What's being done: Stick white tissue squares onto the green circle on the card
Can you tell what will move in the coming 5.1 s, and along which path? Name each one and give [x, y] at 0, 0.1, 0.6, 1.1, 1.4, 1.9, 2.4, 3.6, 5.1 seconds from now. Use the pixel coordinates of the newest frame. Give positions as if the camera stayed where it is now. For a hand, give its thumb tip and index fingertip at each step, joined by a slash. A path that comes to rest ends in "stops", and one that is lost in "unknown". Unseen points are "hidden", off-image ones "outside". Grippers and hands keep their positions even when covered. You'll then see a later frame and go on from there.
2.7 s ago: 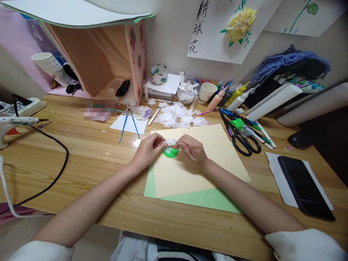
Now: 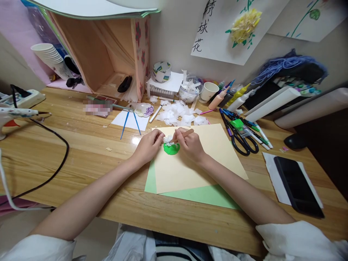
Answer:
wooden craft stick: [182, 136] [182, 135] [174, 130] [182, 124] [183, 120] [189, 138] [193, 150] [175, 138] [178, 137]
white tissue square: hidden hidden hidden [173, 119] [175, 119] [170, 139] [166, 146] [166, 142] [166, 141]
left hand: [164, 135]/[164, 139] [164, 135]/[164, 139] [163, 134]/[164, 139] [162, 133]/[164, 138] [163, 133]/[164, 138] [167, 136]/[164, 133] [164, 144]/[162, 146] [162, 138]/[162, 142] [162, 144]/[162, 144]
right hand: [177, 131]/[175, 142] [176, 130]/[174, 142] [168, 127]/[171, 139] [178, 123]/[175, 125] [180, 121]/[178, 123] [176, 136]/[179, 135] [195, 142]/[181, 152] [177, 129]/[175, 145] [174, 128]/[173, 144]

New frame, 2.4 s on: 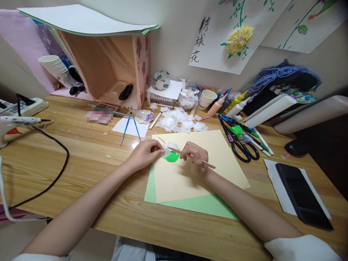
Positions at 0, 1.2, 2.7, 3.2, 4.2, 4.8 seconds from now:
wooden craft stick: [193, 158] [175, 146] [177, 144] [181, 145] [200, 127] [186, 133]
left hand: [164, 151]/[162, 153] [162, 145]/[161, 149] [162, 151]/[162, 151] [161, 149]/[161, 151] [160, 144]/[160, 147] [159, 142]/[160, 145]
right hand: [194, 150]/[181, 160] [176, 137]/[174, 153] [174, 136]/[173, 152] [178, 137]/[176, 153] [189, 119]/[185, 129] [180, 128]/[181, 128]

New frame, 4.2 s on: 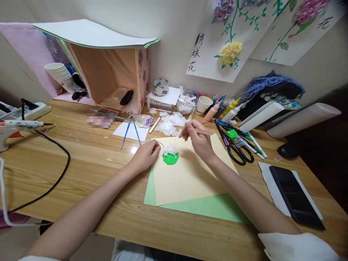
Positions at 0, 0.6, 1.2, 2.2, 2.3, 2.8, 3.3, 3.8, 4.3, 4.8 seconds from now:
wooden craft stick: [197, 131] [184, 136] [188, 156] [187, 163] [187, 162] [178, 143] [185, 146] [183, 149] [179, 143] [193, 131]
white tissue square: hidden [176, 130] [172, 151] [170, 153] [169, 152] stops
left hand: [160, 147]/[160, 151] [159, 145]/[159, 148] [170, 153]/[169, 155] [167, 154]/[164, 156] [164, 149]/[161, 153] [159, 146]/[158, 151] stops
right hand: [186, 124]/[183, 133] [179, 132]/[179, 132] [176, 156]/[181, 153] [180, 157]/[180, 166] [179, 156]/[179, 165] [170, 136]/[174, 150] [177, 140]/[179, 156] [176, 142]/[176, 156] [170, 135]/[174, 150] [187, 128]/[185, 134]

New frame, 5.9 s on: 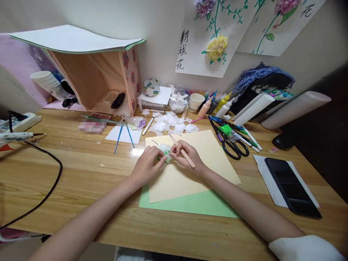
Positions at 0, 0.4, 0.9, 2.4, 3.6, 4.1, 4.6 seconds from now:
wooden craft stick: [184, 154] [189, 159] [184, 160] [183, 160] [174, 145] [173, 140] [174, 139]
white tissue square: [167, 154] [166, 154] [165, 155] [165, 152] [163, 150] stops
left hand: [167, 157]/[164, 160] [165, 156]/[161, 159] [160, 149]/[156, 159] [162, 154]/[160, 155] [157, 150]/[153, 157] stops
right hand: [172, 155]/[178, 156] [186, 154]/[178, 161] [178, 155]/[176, 165] [177, 155]/[176, 164] [167, 139]/[172, 155] [165, 133]/[168, 148] [165, 131]/[169, 148]

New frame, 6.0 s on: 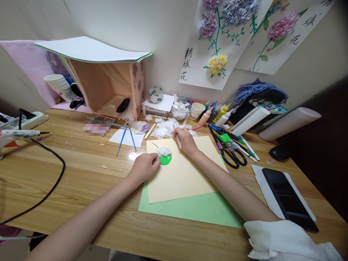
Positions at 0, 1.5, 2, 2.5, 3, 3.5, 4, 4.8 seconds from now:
wooden craft stick: [178, 141] [183, 167] [179, 157] [175, 144] [175, 146] [178, 138] [203, 146] [186, 143]
pale yellow card with green circle: [184, 168] [184, 168] [184, 168] [184, 168] [184, 168] [184, 168] [183, 173] [184, 177]
white tissue square: [173, 133] [166, 160] [166, 156] [166, 155] [165, 155] [165, 154] [164, 160] [164, 160]
left hand: [157, 158]/[154, 167] [163, 159]/[160, 161] [161, 156]/[160, 158] [160, 156]/[159, 159] [160, 156]/[159, 159] [160, 156]/[159, 159] [146, 145]/[146, 143] [150, 147]/[150, 144]
right hand: [176, 135]/[173, 138] [177, 162]/[174, 169] [173, 151]/[172, 161] [166, 137]/[169, 152] [166, 139]/[169, 155] [175, 126]/[173, 142] [198, 139]/[193, 140] [183, 141]/[181, 143]

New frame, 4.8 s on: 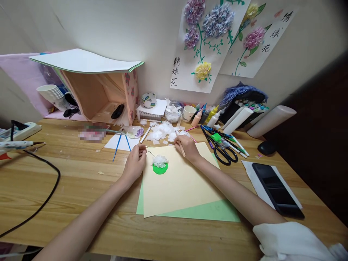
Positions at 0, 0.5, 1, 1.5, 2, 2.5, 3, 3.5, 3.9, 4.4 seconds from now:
wooden craft stick: [180, 144] [192, 151] [207, 157] [186, 169] [182, 166] [171, 146] [180, 159] [179, 155] [158, 147] [185, 158]
white tissue square: [173, 138] [172, 147] [171, 159] [169, 162] [166, 162] stops
left hand: [145, 151]/[146, 147] [168, 153]/[167, 146] [170, 159]/[167, 161] [166, 164]/[164, 165] [150, 148]/[150, 151] [150, 149]/[151, 153] stops
right hand: [177, 143]/[175, 145] [179, 146]/[182, 147] [199, 144]/[187, 151] [180, 163]/[178, 174] [176, 160]/[177, 172] [163, 140]/[169, 157] [173, 151]/[173, 166] [172, 148]/[173, 164] [148, 149]/[163, 158] [179, 159]/[180, 159]

